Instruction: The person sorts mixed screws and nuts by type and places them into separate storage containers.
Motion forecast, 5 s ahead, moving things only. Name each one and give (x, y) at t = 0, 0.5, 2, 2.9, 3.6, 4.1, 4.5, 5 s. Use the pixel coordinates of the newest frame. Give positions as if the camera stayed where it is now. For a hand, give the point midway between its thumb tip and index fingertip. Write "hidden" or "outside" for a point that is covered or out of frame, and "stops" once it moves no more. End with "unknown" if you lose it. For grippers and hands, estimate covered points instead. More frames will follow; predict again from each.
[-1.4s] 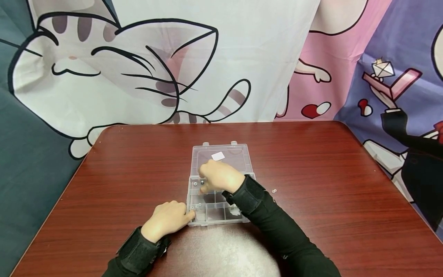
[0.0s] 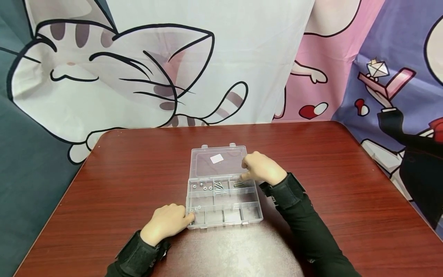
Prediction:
small silver nut: (273, 191) (273, 191) (273, 191) (272, 192) (264, 185) hidden hidden hidden
right hand: (237, 176) (252, 178) (271, 191) (269, 191) (262, 182) (246, 179) (235, 178) (219, 181)

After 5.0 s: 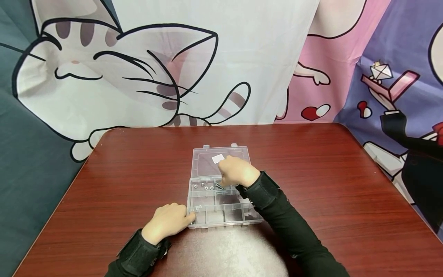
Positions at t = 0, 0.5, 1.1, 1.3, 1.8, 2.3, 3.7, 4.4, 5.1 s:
right hand: (221, 181) (205, 192) (198, 196) (198, 195) (202, 190) (223, 179) (265, 183) (269, 193) (269, 192)

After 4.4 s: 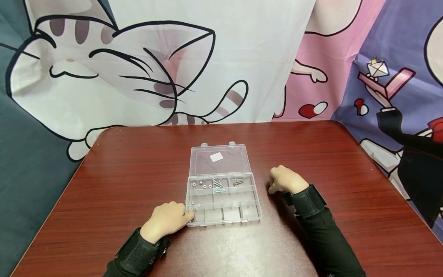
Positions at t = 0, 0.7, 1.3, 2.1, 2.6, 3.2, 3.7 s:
small silver nut: (269, 192) (269, 192) (270, 191) (257, 182) hidden hidden (206, 195)
right hand: (268, 191) (267, 190) (269, 190) (254, 179) (239, 178) (220, 183) (202, 192)

